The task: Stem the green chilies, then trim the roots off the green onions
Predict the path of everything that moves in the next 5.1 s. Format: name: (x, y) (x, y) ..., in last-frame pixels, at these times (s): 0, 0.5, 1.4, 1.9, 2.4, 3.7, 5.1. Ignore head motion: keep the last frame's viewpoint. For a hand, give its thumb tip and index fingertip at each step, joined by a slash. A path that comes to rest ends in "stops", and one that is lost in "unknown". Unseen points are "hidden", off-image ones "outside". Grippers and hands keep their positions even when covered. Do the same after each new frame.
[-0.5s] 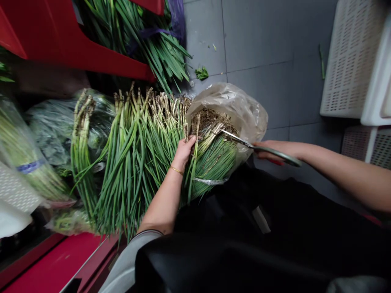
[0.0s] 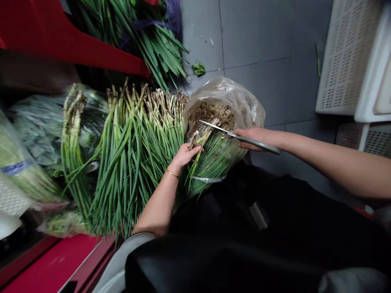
large scissors with red and grey handles: hidden hidden (239, 135) (236, 135) (234, 137) (255, 131) (253, 139)
bunch of green onions: (186, 159) (192, 157) (194, 149) (192, 150) (193, 152) (162, 138) (162, 138)
left hand: (204, 147)/(203, 150) (210, 147)/(211, 143) (210, 136)/(206, 132) (208, 133)/(206, 129) (211, 139)/(210, 136) (205, 134)/(201, 127) (206, 133)/(209, 129)

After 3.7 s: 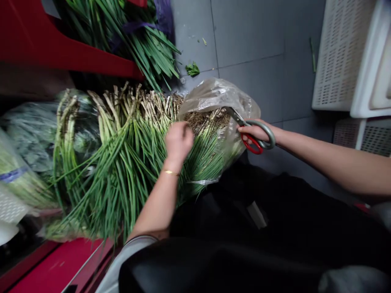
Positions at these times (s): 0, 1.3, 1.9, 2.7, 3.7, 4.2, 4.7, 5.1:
large scissors with red and grey handles: (248, 129) (247, 138) (239, 135) (242, 141) (238, 143) (239, 139) (235, 142) (240, 144)
bunch of green onions: hidden (193, 153) (194, 157) (196, 156) (186, 159) (187, 157) (192, 157) (194, 157)
left hand: (198, 135)/(195, 128) (200, 134)/(203, 130) (211, 140)/(206, 131) (216, 143)/(213, 140) (196, 145)/(193, 139) (198, 137)/(194, 134) (206, 137)/(202, 136) (208, 146)/(203, 139)
right hand: (235, 128)/(236, 130) (248, 148)/(245, 147) (242, 143)/(234, 139) (239, 148)/(236, 146) (237, 154)/(230, 146) (237, 147)/(234, 140) (234, 149)/(230, 143) (235, 149)/(235, 148)

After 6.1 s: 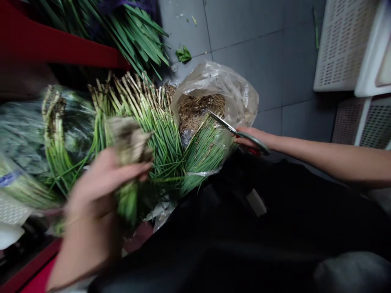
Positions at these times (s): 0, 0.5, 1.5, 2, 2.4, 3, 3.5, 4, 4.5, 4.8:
large scissors with red and grey handles: (238, 134) (236, 132) (229, 135) (236, 124) (267, 128) (264, 120) (253, 116) (261, 115) (260, 140) (252, 136)
bunch of green onions: (131, 167) (180, 155) (133, 171) (116, 167) (105, 164) stops
bunch of green onions: hidden hidden hidden hidden (199, 146) (181, 149) (193, 149) (195, 151) (197, 147) (195, 152)
left hand: (171, 154)/(166, 152) (186, 140)/(184, 135) (149, 156)/(143, 132) unknown
right hand: (232, 141)/(234, 139) (231, 140)/(230, 137) (229, 142)/(229, 138) (232, 131)/(233, 131) (253, 124)/(251, 120) (248, 117)/(246, 111) (238, 119)/(233, 116) (247, 122)/(245, 117) (259, 145)/(252, 142) (254, 143)/(249, 140)

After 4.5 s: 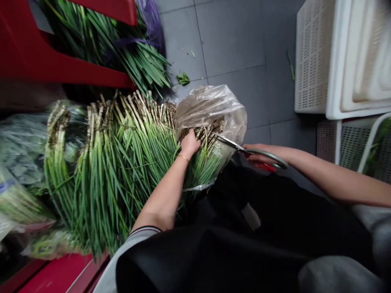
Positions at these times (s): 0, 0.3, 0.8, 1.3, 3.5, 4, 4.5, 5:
large scissors with red and grey handles: (249, 153) (243, 149) (241, 148) (251, 158) (243, 164) (234, 155) (235, 151) (244, 139)
bunch of green onions: (192, 159) (190, 163) (191, 158) (187, 173) (196, 189) (198, 175) (172, 195) (142, 183)
left hand: (197, 140)/(193, 132) (196, 157)/(196, 149) (205, 136)/(196, 127) (194, 154)/(193, 149) (202, 158)/(193, 152) (211, 148)/(207, 148) (172, 164)/(170, 165) unknown
right hand: (249, 158)/(243, 155) (244, 156)/(240, 153) (245, 156)/(241, 154) (258, 167)/(247, 158) (248, 173)/(236, 165) (229, 162)/(222, 159) (234, 156)/(232, 154) (237, 142)/(234, 140)

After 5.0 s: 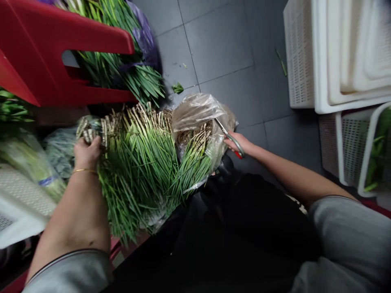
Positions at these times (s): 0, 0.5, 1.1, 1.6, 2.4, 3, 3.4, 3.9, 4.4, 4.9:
large scissors with red and grey handles: (230, 138) (230, 147) (227, 151) (224, 152) (218, 149) (224, 155) (221, 151) (227, 155) (213, 148) (221, 154)
bunch of green onions: (132, 175) (113, 167) (111, 171) stops
bunch of green onions: (188, 167) (188, 167) (182, 171) (186, 169) (187, 168) (183, 167) (184, 168) (177, 171) (179, 170) (184, 172)
right hand: (224, 141)/(222, 139) (227, 151)/(225, 150) (228, 157)/(224, 154) (227, 158)/(223, 152) (220, 154)/(219, 149) (224, 161)/(223, 159) (220, 156)/(220, 153) (225, 162)/(224, 159) (212, 154)/(210, 149) (220, 156)/(218, 152)

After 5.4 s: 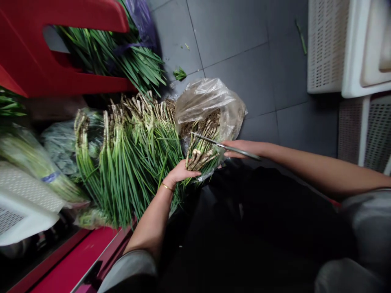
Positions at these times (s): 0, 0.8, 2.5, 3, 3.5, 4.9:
large scissors with red and grey handles: (225, 146) (239, 139) (232, 139) (239, 137) (239, 145) (224, 149)
bunch of green onions: (191, 167) (183, 153) hidden (112, 163) stops
bunch of green onions: hidden (203, 153) (203, 153) (199, 148) (182, 156) (188, 165)
left hand: (201, 175)/(202, 165) (192, 140)/(190, 138) unknown
right hand: (225, 155)/(221, 151) (233, 146)/(234, 145) (227, 146)/(229, 144) (232, 140)/(234, 142) (238, 154)/(235, 149) (225, 155)/(223, 152)

